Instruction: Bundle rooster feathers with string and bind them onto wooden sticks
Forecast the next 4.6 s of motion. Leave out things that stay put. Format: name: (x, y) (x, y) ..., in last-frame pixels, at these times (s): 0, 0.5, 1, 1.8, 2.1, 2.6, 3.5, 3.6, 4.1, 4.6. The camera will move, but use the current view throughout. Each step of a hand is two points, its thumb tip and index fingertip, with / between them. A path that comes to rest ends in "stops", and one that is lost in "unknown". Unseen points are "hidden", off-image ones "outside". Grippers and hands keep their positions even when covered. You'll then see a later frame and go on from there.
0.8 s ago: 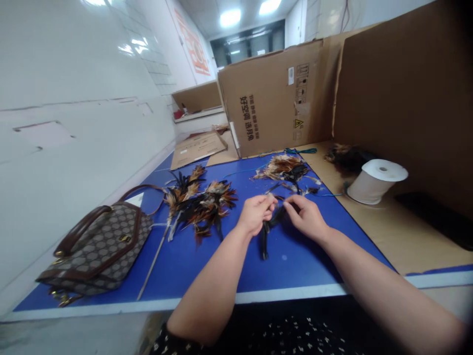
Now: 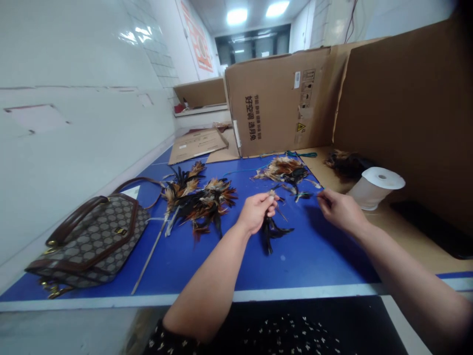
bunch of black rooster feathers: (269, 223) (275, 228) (268, 237) (271, 237) (272, 233) (279, 234) (277, 232) (278, 233) (280, 234) (276, 234)
thin white string: (317, 197) (294, 204) (292, 215) (288, 217) (297, 209) (289, 214) (289, 211) (288, 213) (287, 214) hidden
left hand: (277, 198)/(278, 200) (287, 202)/(289, 206) (293, 218)/(290, 227) (288, 214)/(287, 223) (295, 216)/(297, 222) (289, 206)/(291, 212) (288, 205)/(291, 209) (289, 206)/(293, 209) (290, 205)/(291, 207) (286, 201)/(286, 204)
right hand: (320, 201)/(318, 202) (300, 207)/(296, 208) (298, 216)/(298, 220) (294, 224)/(291, 229) (297, 208)/(299, 215) (289, 218)/(294, 229) (289, 216)/(300, 228) (288, 218)/(298, 231) (288, 219)/(294, 230) (287, 223)/(283, 219)

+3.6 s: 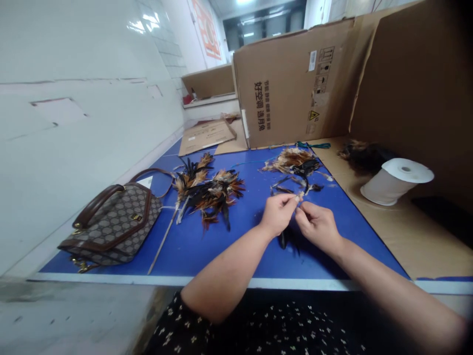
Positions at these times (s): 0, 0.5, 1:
right hand: (297, 210)/(308, 224) (297, 211)/(304, 223) (296, 215)/(292, 211)

